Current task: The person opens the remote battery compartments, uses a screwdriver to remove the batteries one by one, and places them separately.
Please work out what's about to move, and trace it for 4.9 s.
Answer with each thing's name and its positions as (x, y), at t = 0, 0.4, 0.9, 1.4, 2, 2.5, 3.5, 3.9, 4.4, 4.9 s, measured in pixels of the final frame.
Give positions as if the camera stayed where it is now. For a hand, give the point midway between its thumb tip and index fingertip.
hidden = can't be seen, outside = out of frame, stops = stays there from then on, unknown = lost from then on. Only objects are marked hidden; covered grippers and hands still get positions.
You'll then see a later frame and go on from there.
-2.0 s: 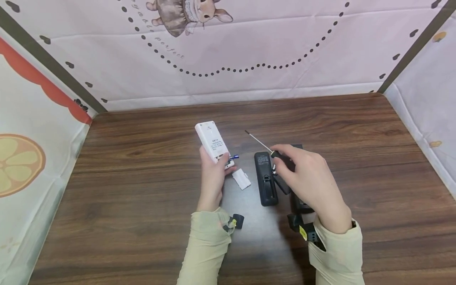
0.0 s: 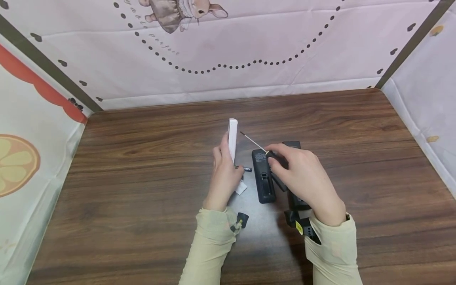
white remote control: (232, 143) (238, 141) (241, 139) (239, 139) (232, 139) (223, 144) (218, 170) (221, 172) stops
black and yellow screwdriver: (268, 153) (270, 154) (275, 150) (275, 150) (276, 151) (286, 147) (308, 147) (315, 147) (324, 151) (322, 161)
left hand: (225, 150) (228, 148) (232, 146) (233, 144) (227, 140) (214, 142) (205, 165) stops
right hand: (258, 154) (259, 153) (265, 150) (265, 152) (267, 151) (277, 149) (296, 148) (303, 147) (313, 150) (310, 160)

